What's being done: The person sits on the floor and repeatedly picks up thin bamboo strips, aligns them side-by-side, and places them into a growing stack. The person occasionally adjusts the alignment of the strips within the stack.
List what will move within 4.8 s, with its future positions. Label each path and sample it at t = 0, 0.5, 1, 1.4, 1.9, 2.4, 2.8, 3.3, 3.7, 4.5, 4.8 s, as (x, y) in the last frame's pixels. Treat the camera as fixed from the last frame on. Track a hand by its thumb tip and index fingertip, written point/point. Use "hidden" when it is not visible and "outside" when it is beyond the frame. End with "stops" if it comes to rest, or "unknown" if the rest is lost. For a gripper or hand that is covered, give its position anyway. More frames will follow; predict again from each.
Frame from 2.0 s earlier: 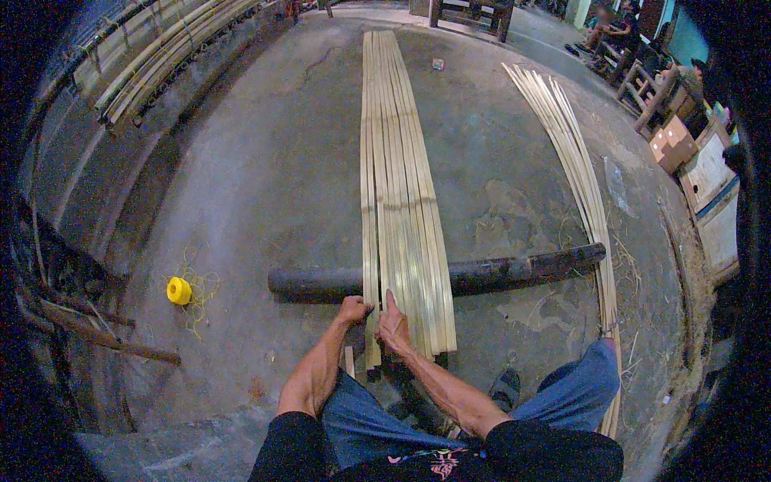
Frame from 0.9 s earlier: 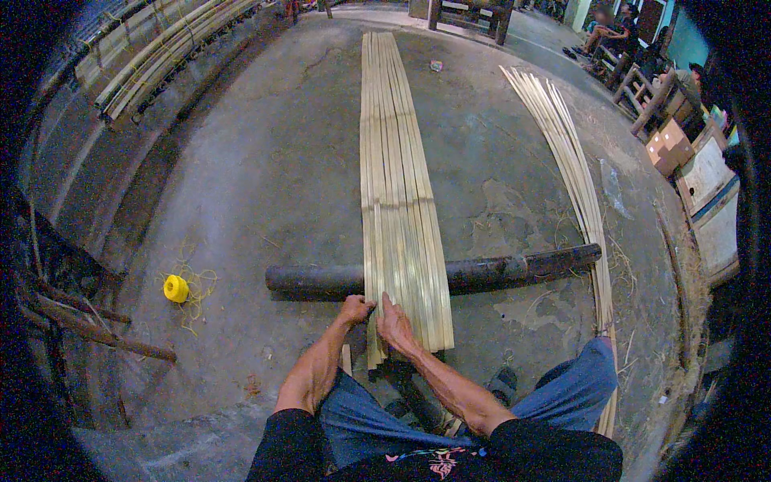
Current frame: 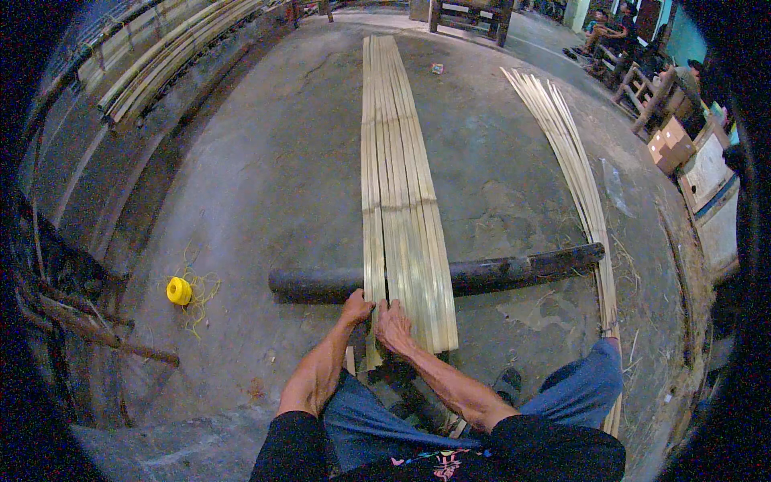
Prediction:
thin bamboo strip: (377, 208) (373, 208) (370, 208) (369, 207) (411, 192) (448, 195) (444, 198) stops
left hand: (374, 303)/(365, 295) (372, 302)/(363, 296) (374, 304)/(368, 300) (367, 296)/(364, 301) (373, 299)/(367, 292) (373, 302)/(369, 293) (372, 301)/(367, 294) (372, 291)/(366, 284) (370, 294)/(362, 288) (378, 289)/(376, 298) (379, 286)/(380, 292)
right hand: (381, 323)/(384, 301) (385, 318)/(390, 302) (384, 313)/(390, 301) (370, 317)/(373, 304) (412, 269)/(423, 253) (470, 291)/(474, 277) (461, 297)/(466, 280) (452, 300)/(460, 284) (458, 302)/(470, 285) (382, 309)/(387, 298) (401, 295)/(404, 290)

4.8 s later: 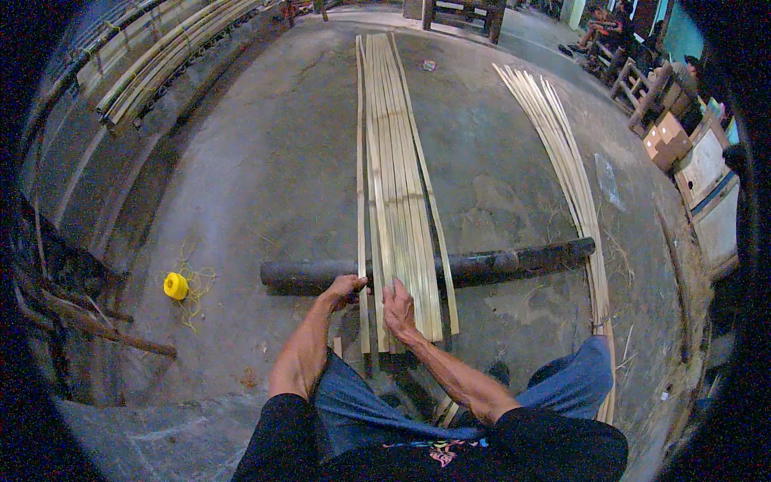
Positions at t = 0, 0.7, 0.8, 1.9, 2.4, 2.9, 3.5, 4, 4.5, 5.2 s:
left hand: (367, 280)/(368, 286) (385, 297)/(378, 291) (388, 299)/(381, 297) (374, 312)/(360, 306) (378, 307)/(373, 303) (375, 311)/(372, 303) (383, 302)/(373, 290) (399, 313)/(393, 285) (400, 311)/(385, 276) (376, 303)/(366, 282)
right hand: (387, 288)/(391, 284) (400, 282)/(403, 282) (398, 279)/(400, 281) (382, 310)/(380, 312) (386, 304)/(384, 300) (389, 296)/(403, 281) (428, 290)/(431, 275) (425, 294)/(429, 280) (409, 283)/(416, 269) (455, 276)/(456, 262)

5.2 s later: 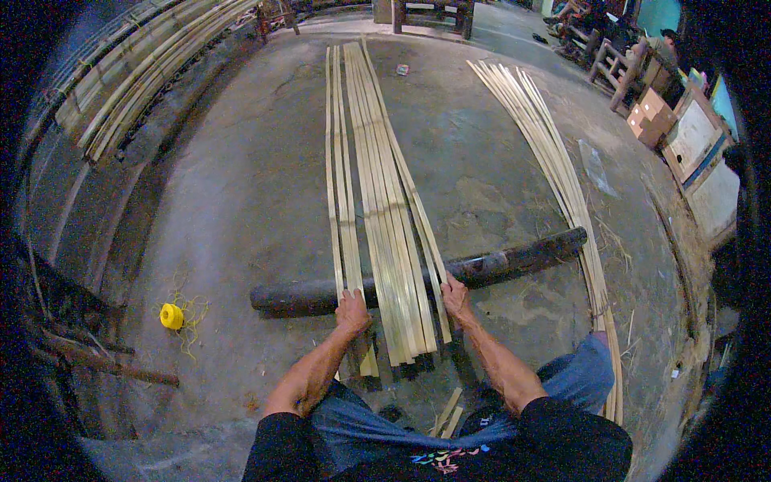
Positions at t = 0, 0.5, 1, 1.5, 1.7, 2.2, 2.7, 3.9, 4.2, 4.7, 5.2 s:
thin bamboo strip: (352, 223) (352, 223) (352, 223) (352, 223) (352, 223) (352, 223) (352, 223) (413, 187) (415, 194) (412, 201) (401, 198)
left hand: (368, 317)/(355, 296) (365, 325)/(354, 295) (379, 317)/(377, 294) (425, 315)/(427, 289) (429, 307)/(425, 285) (441, 294)/(430, 275) (439, 289)/(433, 270) (359, 297)/(342, 285) (447, 325)/(442, 301) (435, 327)/(437, 314) (415, 313)/(412, 301)
right hand: (444, 282)/(444, 268) (431, 294)/(434, 278) (434, 305)/(436, 286) (439, 304)/(442, 286) (431, 305)/(437, 287) (446, 307)/(452, 292) (451, 313)/(454, 295) (429, 261)/(431, 248) (447, 275)/(446, 265) (438, 284)/(438, 275) (424, 268)/(426, 255)

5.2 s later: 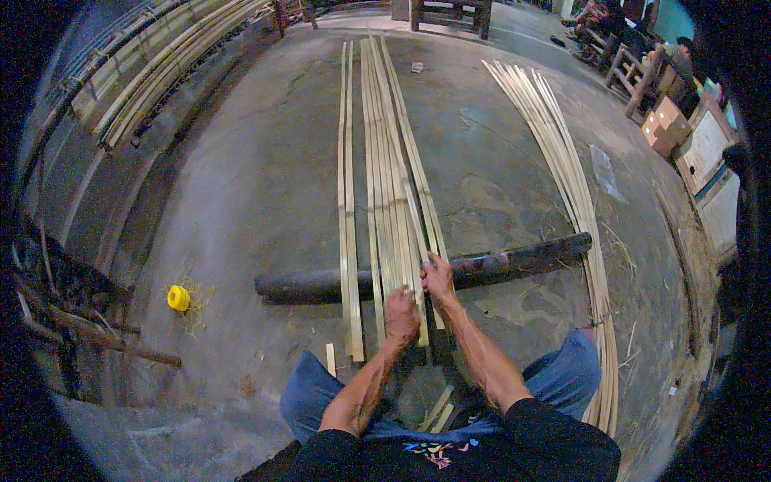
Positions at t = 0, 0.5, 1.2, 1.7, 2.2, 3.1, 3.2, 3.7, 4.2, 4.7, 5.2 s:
thin bamboo strip: (341, 210) (341, 210) (341, 210) (341, 210) (341, 210) (347, 207) (352, 206) (350, 206) (352, 208) (357, 208) hidden
thin bamboo strip: (407, 193) (378, 204) (373, 207) hidden hidden hidden hidden hidden hidden hidden hidden
left hand: (413, 307)/(411, 295) (389, 304)/(379, 291) (357, 287)/(354, 283) (367, 310)/(353, 300) (372, 310)/(357, 296) (358, 301)/(345, 290) (364, 303)/(356, 291) (356, 305)/(354, 293) (362, 299)/(357, 291) (357, 294)/(359, 296) (377, 307)/(374, 300)
right hand: (426, 263)/(428, 251) (390, 271)/(394, 259) (377, 299)/(384, 280) (376, 304)/(381, 286) (372, 309)/(374, 304) (376, 317)/(377, 311) (377, 320)/(377, 316) (380, 331)/(379, 327) (380, 332)/(379, 328) (365, 309)/(375, 296) (401, 290)/(404, 279)

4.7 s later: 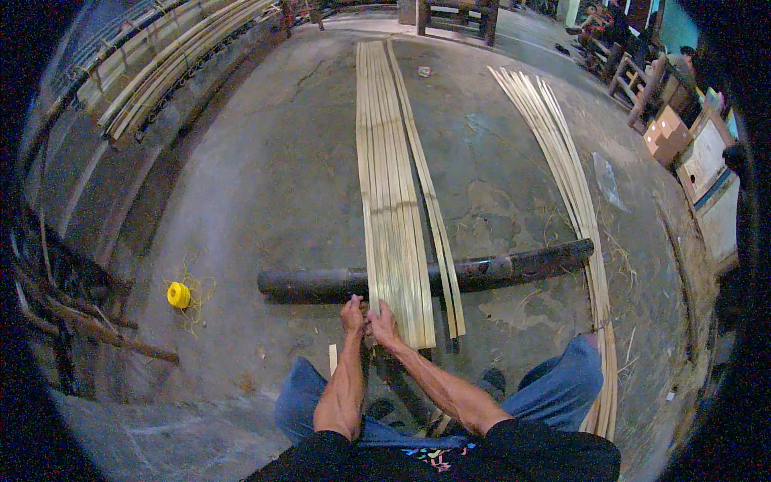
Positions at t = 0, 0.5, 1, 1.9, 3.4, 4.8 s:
left hand: (360, 296)/(363, 298) (380, 309)/(377, 303) (381, 312)/(373, 293) (379, 311)/(370, 294) (436, 324)/(433, 299) (432, 318)/(425, 295)
right hand: (369, 311)/(379, 299) (406, 293)/(409, 282) (397, 298)/(399, 296) (389, 302)/(396, 293) (449, 302)/(456, 287) (442, 312)/(437, 310)

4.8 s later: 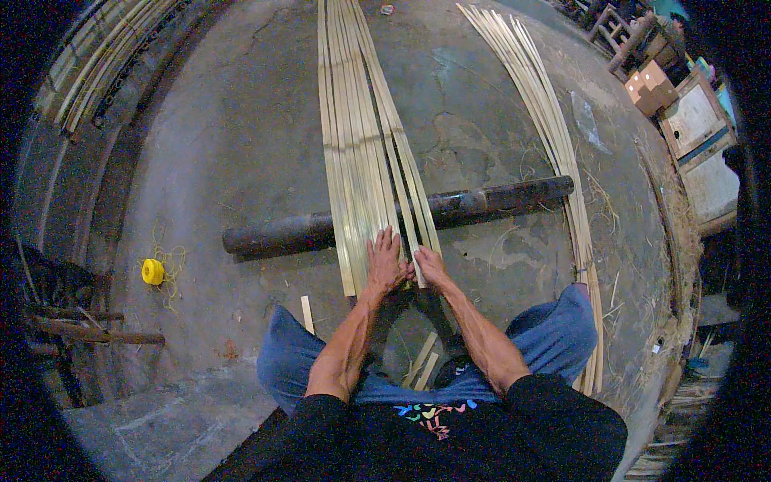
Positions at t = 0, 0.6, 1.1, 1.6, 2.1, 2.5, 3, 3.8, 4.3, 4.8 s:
bunch of flat bamboo strips: (355, 142) (355, 142) (368, 174) (369, 200) (369, 204) (365, 163) (360, 144) stops
left hand: (405, 260)/(396, 236) (400, 258)/(396, 236) (376, 259)/(375, 240) (379, 261)/(373, 244) (382, 264)/(379, 241) (392, 274)/(385, 250) (409, 260)/(401, 239) (390, 249)/(385, 232) (354, 249)/(346, 238) (352, 254)/(349, 254)
right hand: (415, 253)/(410, 251) (411, 244)/(411, 241) (403, 263)/(410, 247) (396, 274)/(397, 261) (401, 276)/(398, 266) (401, 279)/(402, 273) (417, 256)/(425, 249) (393, 244)/(397, 236) (354, 238)/(364, 238) (356, 247)/(360, 249)

